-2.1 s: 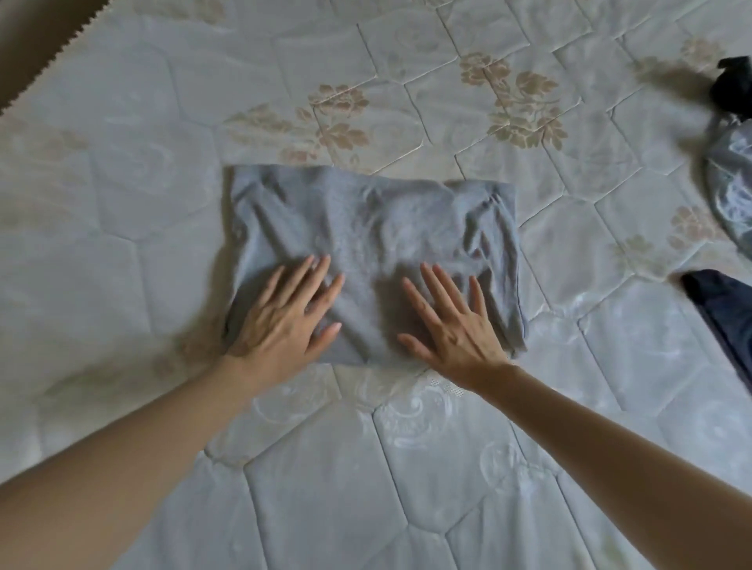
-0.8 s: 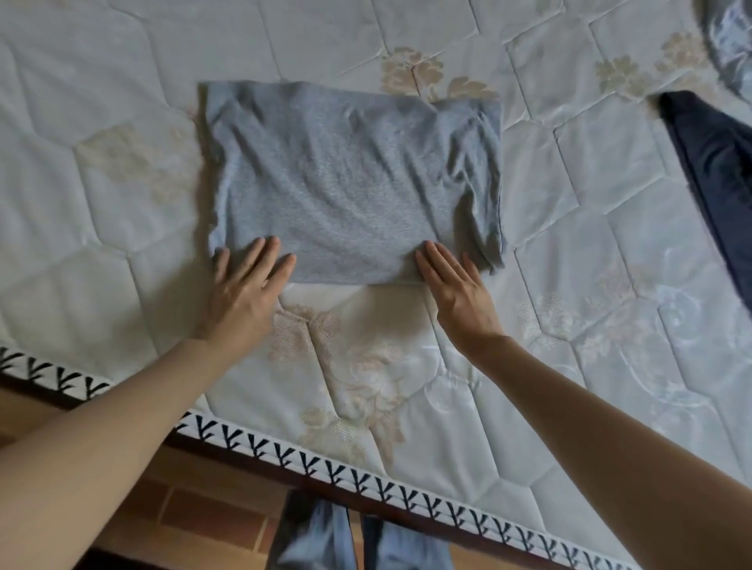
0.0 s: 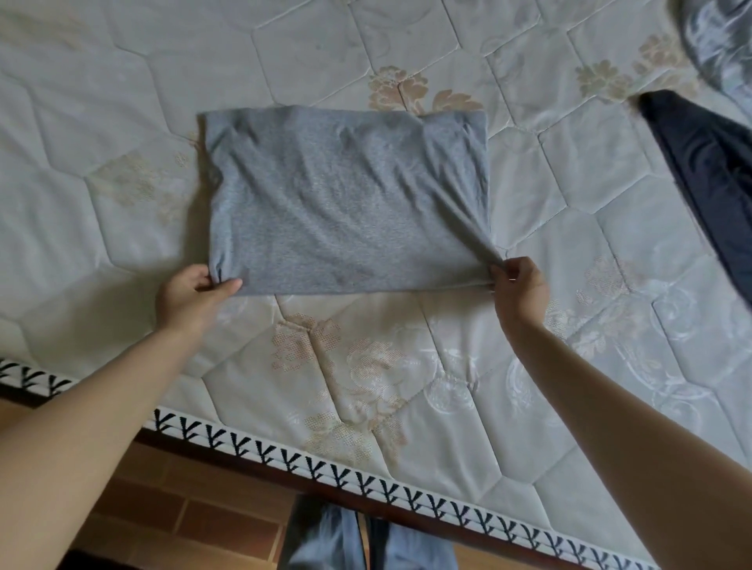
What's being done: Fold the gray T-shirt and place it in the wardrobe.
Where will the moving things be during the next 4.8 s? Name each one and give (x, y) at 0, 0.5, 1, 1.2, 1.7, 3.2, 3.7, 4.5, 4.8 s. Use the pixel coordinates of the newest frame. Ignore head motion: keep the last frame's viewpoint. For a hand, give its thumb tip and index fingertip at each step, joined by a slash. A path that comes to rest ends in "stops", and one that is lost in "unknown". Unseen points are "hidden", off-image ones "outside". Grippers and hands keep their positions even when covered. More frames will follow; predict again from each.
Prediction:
gray T-shirt: (350, 202) (352, 206) (344, 192) (345, 183) (357, 171) outside outside (424, 236) (417, 272)
left hand: (238, 284)/(225, 285) (290, 257)/(280, 222) (440, 212)/(453, 190) (464, 201)/(482, 183) (460, 185)/(509, 170) outside outside (358, 335)/(369, 326) (345, 376)/(361, 370)
right hand: (497, 267)/(497, 270) (509, 255)/(501, 270) (496, 242)/(496, 261) (494, 240)/(497, 262) (501, 250)/(503, 267) outside outside (491, 359)/(482, 342) (494, 398)/(478, 381)

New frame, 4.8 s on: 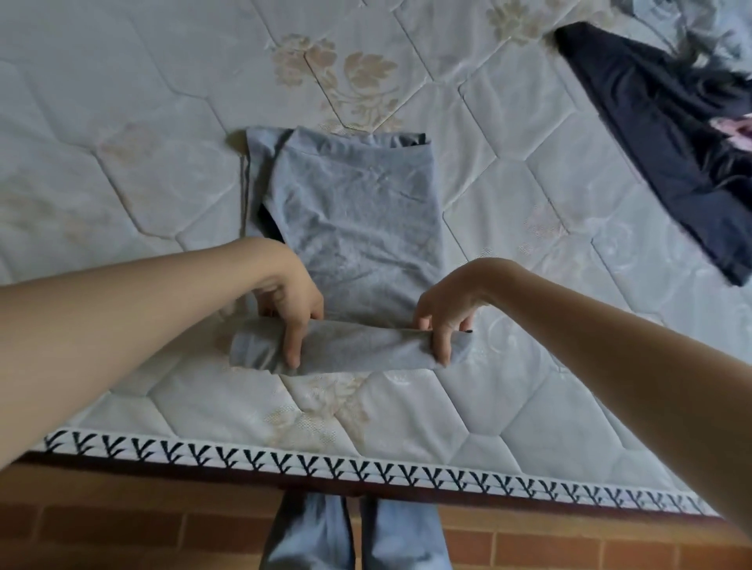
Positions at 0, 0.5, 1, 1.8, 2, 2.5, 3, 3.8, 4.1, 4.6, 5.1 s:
gray T-shirt: (348, 249) (343, 232) (344, 213) (345, 204) (342, 194) stops
left hand: (287, 366)/(304, 358) (295, 270)/(301, 258) (294, 188)/(279, 173) (266, 143)/(261, 121) (283, 137)/(284, 110) (335, 178)/(334, 142) (335, 195)/(328, 156) (318, 209)/(314, 168) (321, 182)/(320, 149) (300, 167)/(286, 128) (258, 183)/(239, 206)
right hand: (444, 361)/(426, 347) (422, 258)/(399, 238) (422, 183)/(417, 180) (436, 121)/(420, 117) (404, 130)/(387, 117) (368, 162)/(376, 134) (343, 189)/(350, 157) (379, 194)/(393, 158) (360, 179)/(370, 147) (406, 172)/(431, 137) (411, 180)/(417, 204)

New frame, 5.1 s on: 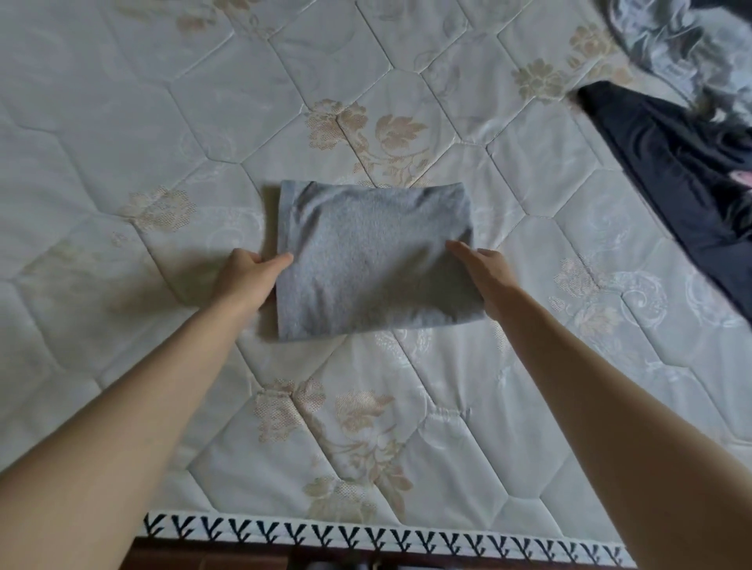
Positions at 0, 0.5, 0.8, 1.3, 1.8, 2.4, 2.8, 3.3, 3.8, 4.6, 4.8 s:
gray T-shirt: (376, 259) (380, 256) (393, 254) (481, 441) hidden hidden hidden hidden hidden hidden hidden
left hand: (296, 249)/(276, 271) (316, 243)/(298, 242) (312, 230)/(308, 239) unknown
right hand: (445, 242)/(450, 264) (451, 240)/(454, 256) (475, 223)/(484, 245) outside unknown

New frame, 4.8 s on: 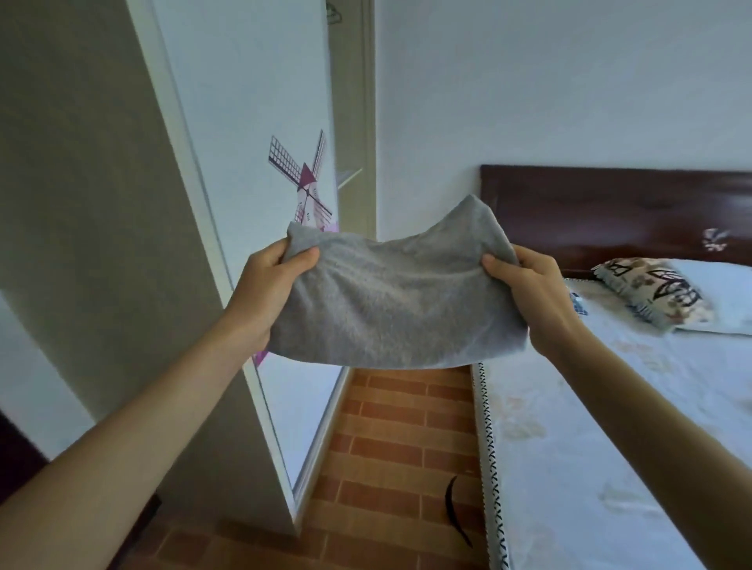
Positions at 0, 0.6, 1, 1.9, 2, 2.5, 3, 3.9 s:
gray T-shirt: (399, 299) (452, 230) (433, 192) (436, 171) (439, 166) (424, 162) (395, 148) (347, 147)
left hand: (319, 246)/(325, 241) (412, 189)/(415, 187) (402, 161)/(404, 159) (416, 147)/(419, 146) (419, 143)/(421, 142) (404, 143)/(407, 142) (374, 133)/(377, 131) (331, 135)/(331, 135)
right hand: (480, 255)/(472, 256) (506, 204)/(504, 214) (475, 169)/(473, 176) (458, 150)/(460, 156) (458, 145)/(461, 150) (442, 147)/(444, 150) (410, 133)/(411, 134) (353, 132)/(353, 133)

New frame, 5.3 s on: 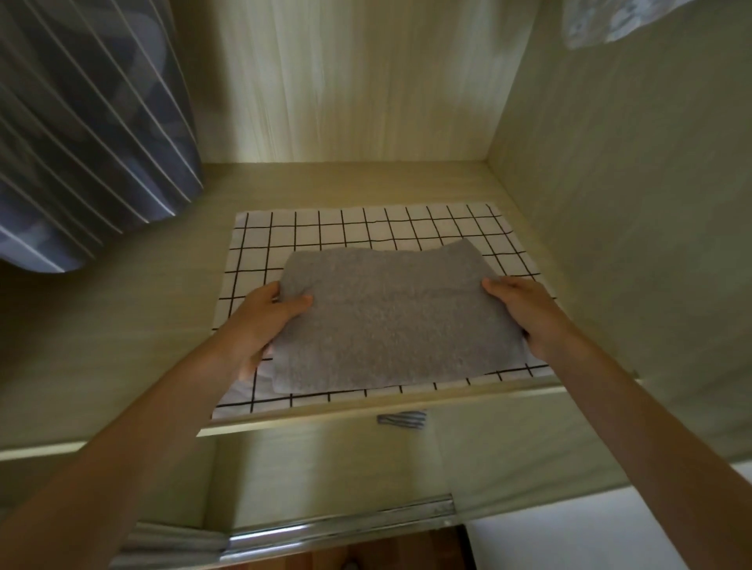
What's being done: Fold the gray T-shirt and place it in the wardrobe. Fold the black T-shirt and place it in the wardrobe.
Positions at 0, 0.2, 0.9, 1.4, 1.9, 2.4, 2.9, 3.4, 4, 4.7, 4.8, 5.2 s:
gray T-shirt: (395, 317) (395, 318) (387, 300) (385, 305) (390, 307) (390, 307) (390, 307) (390, 307) (390, 307) hidden hidden hidden
left hand: (314, 294)/(310, 290) (312, 271)/(310, 282) (309, 255)/(309, 246) (311, 323)/(289, 289) (378, 277)/(387, 246) (354, 259)/(334, 231) (359, 323)/(350, 283) (346, 343)/(334, 305) unknown
right hand: (481, 279)/(474, 286) (477, 254)/(477, 278) (456, 250)/(456, 260) (465, 307)/(468, 297) (392, 262)/(386, 251) (425, 252)/(437, 225) (412, 298)/(417, 263) (435, 303)/(444, 286) outside unknown

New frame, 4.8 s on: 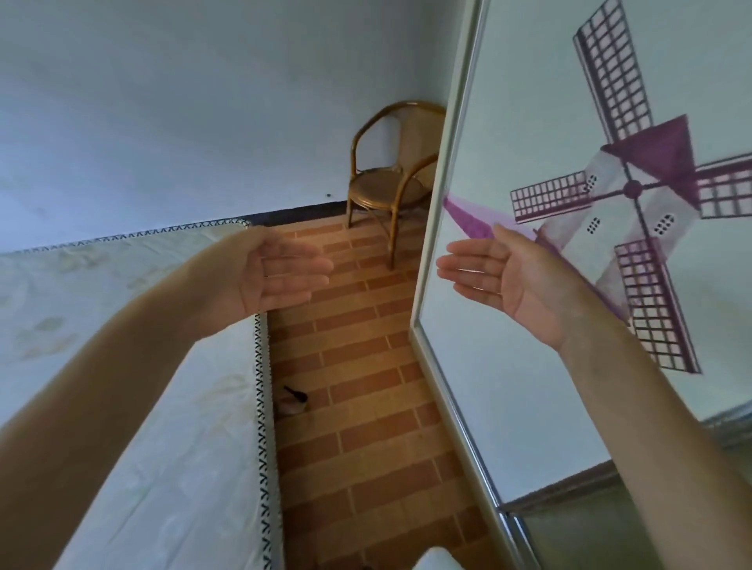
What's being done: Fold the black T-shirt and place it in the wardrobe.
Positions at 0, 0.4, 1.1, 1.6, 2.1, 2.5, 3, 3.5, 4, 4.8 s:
left hand: (288, 240)/(323, 259) (290, 179)/(317, 192) (287, 108)/(312, 118) (255, 68)/(272, 77) (245, 51)/(258, 58) (229, 43)/(238, 48) (165, 40)/(181, 46) (106, 50)/(122, 54) (42, 46)/(55, 50) outside
right hand: (489, 228)/(447, 252) (423, 167)/(397, 187) (382, 101)/(365, 119) (329, 62)/(317, 77) (302, 43)/(293, 56) (274, 37)/(268, 49) (207, 29)/(204, 40) (141, 36)/(141, 48) (67, 31)/(71, 42) outside

